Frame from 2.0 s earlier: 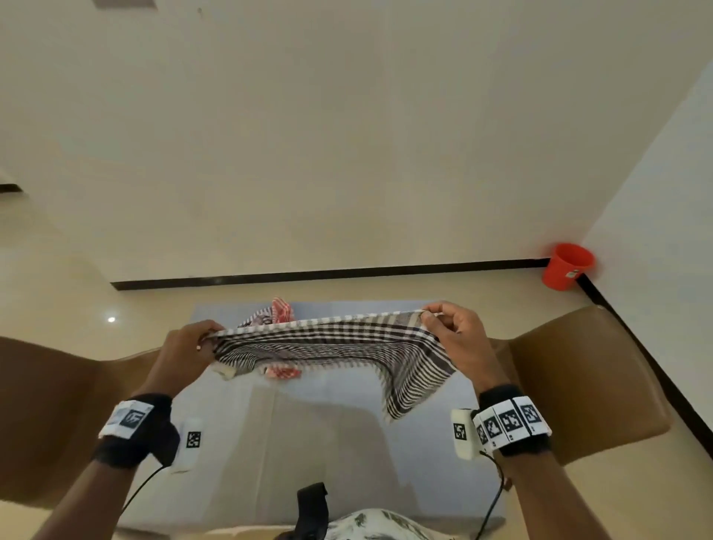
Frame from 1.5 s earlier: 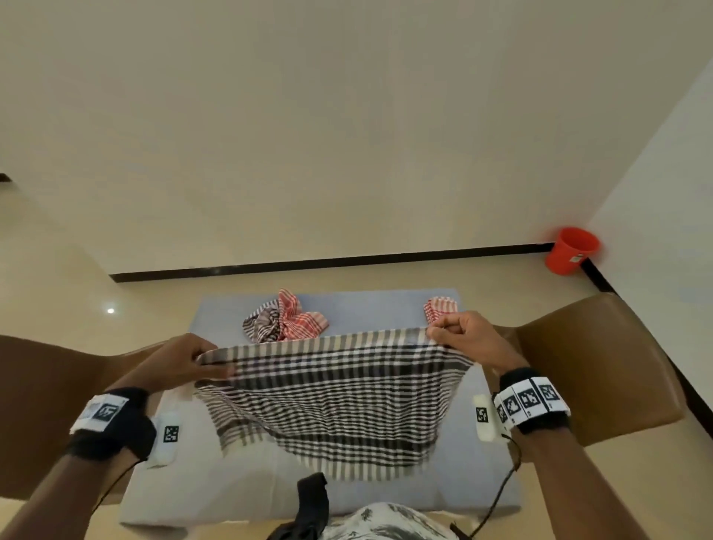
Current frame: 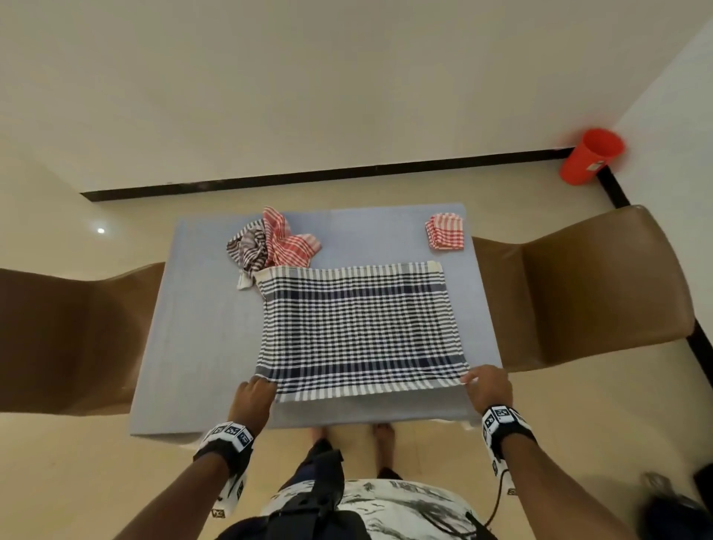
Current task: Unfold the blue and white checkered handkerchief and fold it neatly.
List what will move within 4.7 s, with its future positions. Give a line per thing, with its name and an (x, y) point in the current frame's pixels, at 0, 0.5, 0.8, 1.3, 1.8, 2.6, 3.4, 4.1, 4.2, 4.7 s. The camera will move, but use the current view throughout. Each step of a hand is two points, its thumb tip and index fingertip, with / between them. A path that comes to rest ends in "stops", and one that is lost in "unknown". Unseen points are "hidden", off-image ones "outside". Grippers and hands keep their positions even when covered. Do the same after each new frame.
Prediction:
blue and white checkered handkerchief: (359, 330) (363, 347) (362, 352) (360, 350) (360, 350) (355, 351) (359, 347) (354, 330) (355, 326) (354, 321)
left hand: (249, 433)/(265, 416) (237, 471)/(254, 442) (239, 445)/(249, 435) (236, 434)/(244, 427) (237, 426)/(243, 421) (280, 388)/(285, 386) (236, 409)/(238, 408) (246, 318)/(245, 317) (248, 312)/(247, 311) (249, 304)/(247, 304)
right hand: (475, 389)/(463, 390) (472, 404)/(467, 402) (473, 415)/(471, 415) (477, 410)/(475, 408) (476, 416)/(472, 414) (416, 357)/(419, 349) (483, 406)/(476, 405) (456, 301)/(459, 305) (456, 295)/(459, 299) (446, 277)/(452, 282)

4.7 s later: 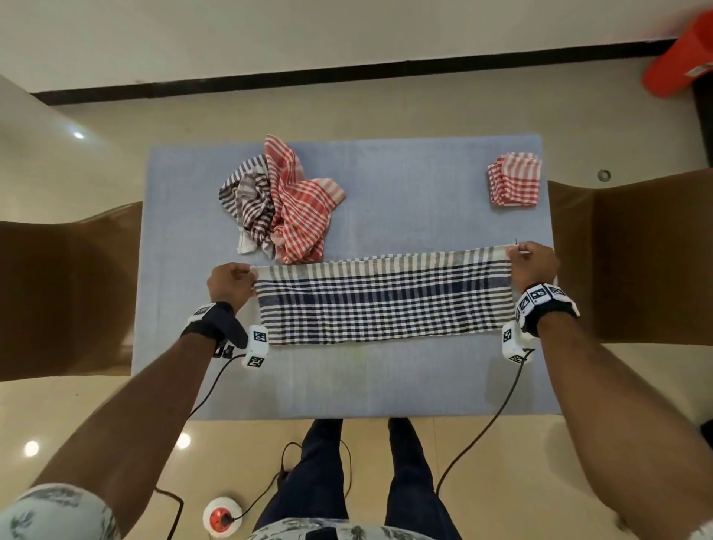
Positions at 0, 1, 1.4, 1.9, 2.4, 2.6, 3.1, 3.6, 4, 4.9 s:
left hand: (255, 272)/(253, 273) (364, 316)/(351, 284) (366, 316)/(352, 283) (365, 316)/(352, 283) (363, 317)/(351, 284) (361, 316)/(349, 284) (272, 313)/(259, 286) (271, 314)/(258, 287) (272, 313)/(259, 285) (264, 279)/(261, 277)
right hand: (512, 248)/(516, 253) (356, 322)/(374, 289) (439, 315)/(458, 282) (391, 295)/(404, 258) (425, 285)/(448, 252) (366, 314)/(383, 277) (370, 311)/(384, 275) (483, 267)/(511, 259) (492, 262)/(503, 262) (502, 261)/(505, 260)

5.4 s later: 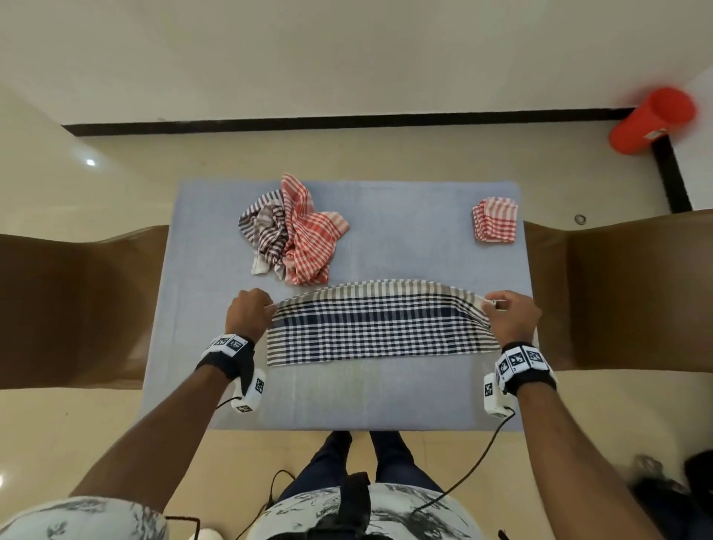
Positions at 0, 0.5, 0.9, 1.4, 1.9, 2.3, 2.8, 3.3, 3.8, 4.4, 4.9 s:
blue and white checkered handkerchief: (382, 323) (377, 334) (358, 355) (357, 347) (355, 350) (350, 306) (365, 305) (369, 333) (380, 270) (375, 329) (373, 330)
left hand: (275, 309)/(269, 318) (334, 327)/(331, 326) (357, 318)/(357, 312) (352, 309)/(355, 305) (340, 292)/(353, 276) (318, 300)/(323, 291) (294, 299)/(298, 293) (309, 297)/(314, 292) (310, 297)/(319, 295) (309, 376)/(314, 372) (354, 333)/(351, 305)
right hand: (485, 305)/(488, 301) (411, 313)/(414, 303) (359, 322)/(363, 309) (350, 315)/(358, 301) (352, 322)/(354, 303) (388, 303)/(388, 291) (429, 294)/(422, 280) (451, 314)/(442, 310) (452, 308)/(442, 300) (437, 371)/(429, 363) (360, 328)/(377, 302)

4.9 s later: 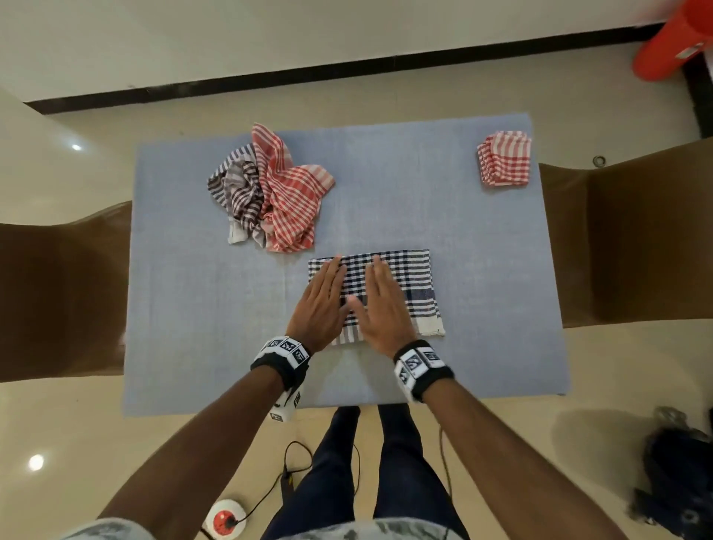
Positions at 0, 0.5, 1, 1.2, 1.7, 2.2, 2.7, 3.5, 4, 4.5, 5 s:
left hand: (347, 301)/(341, 270) (347, 305)/(329, 267) (353, 303)/(340, 267) (357, 306)/(345, 269) (339, 297)/(314, 263) (331, 307)/(321, 272) (326, 291)/(313, 259) (335, 342)/(339, 307) (336, 356)/(341, 331) (353, 348)/(362, 340) (333, 343)/(342, 339)
right hand: (352, 295)/(371, 264) (389, 310)/(402, 277) (357, 286)/(375, 253) (356, 294)/(365, 262) (393, 278)/(418, 250) (392, 278)/(417, 250) (421, 305)/(440, 293) (423, 267)/(431, 264) (399, 357)/(400, 361) (413, 346)/(425, 343) (424, 362)/(415, 350)

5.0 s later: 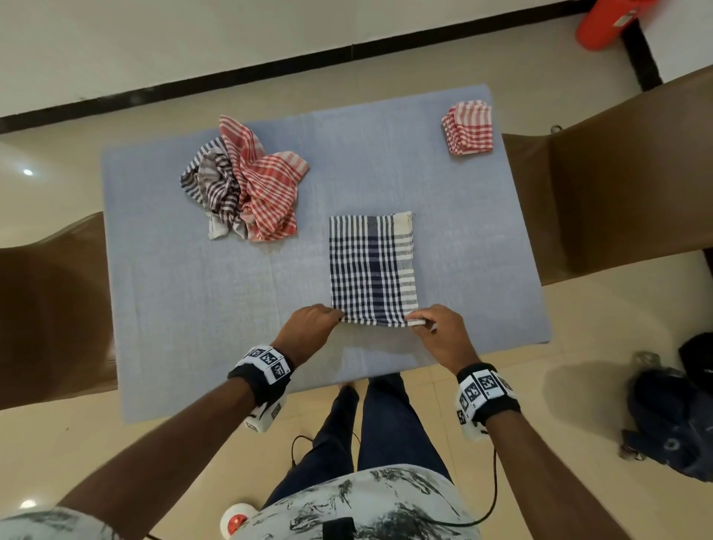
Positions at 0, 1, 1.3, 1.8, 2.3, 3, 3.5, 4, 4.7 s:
left hand: (327, 323)/(335, 318) (330, 258)/(329, 268) (327, 255)/(326, 269) (339, 258)/(324, 242) (367, 288)/(360, 254) (345, 272)/(329, 240) (327, 275)/(314, 245) (323, 259)/(323, 249) (356, 306)/(340, 309)
right hand: (416, 328)/(407, 318) (399, 240)/(399, 241) (394, 234)/(397, 237) (393, 226)/(407, 226) (345, 281)/(353, 246) (377, 263)/(395, 231) (398, 265)/(423, 237) (399, 276)/(421, 262) (396, 304)/(403, 301)

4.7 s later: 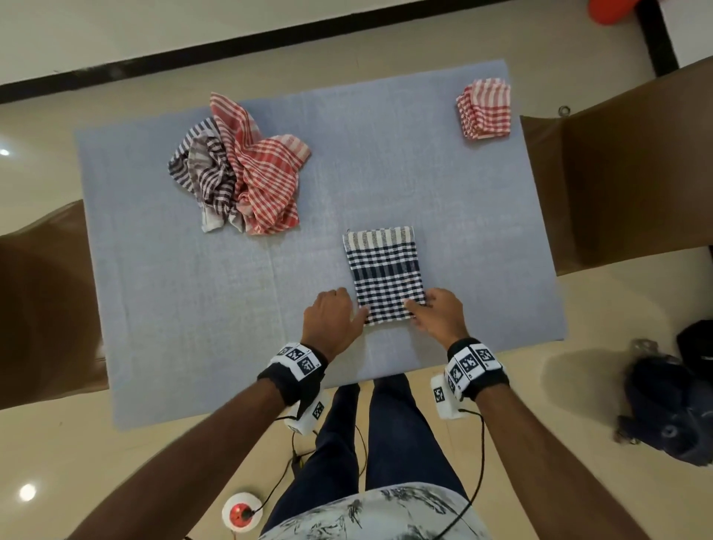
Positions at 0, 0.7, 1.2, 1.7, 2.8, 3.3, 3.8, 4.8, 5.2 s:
blue and white checkered handkerchief: (384, 275) (385, 266) (388, 257) (388, 253) (391, 247) (388, 245) (384, 246) (391, 270) (447, 303)
left hand: (364, 305)/(347, 308) (379, 328)/(373, 304) (379, 290)/(377, 280) (375, 251)/(367, 244) (371, 225)/(361, 231) (381, 255)/(387, 246) (376, 258)/(372, 226) (354, 283)/(351, 277) (383, 303)/(381, 306)
right hand: (406, 302)/(413, 298) (412, 299)/(411, 287) (422, 280)/(422, 269) (414, 239)/(413, 239) (417, 231)/(420, 239) (410, 236)/(412, 233) (376, 269)/(390, 233) (395, 283)/(411, 265) (447, 295)/(459, 302)

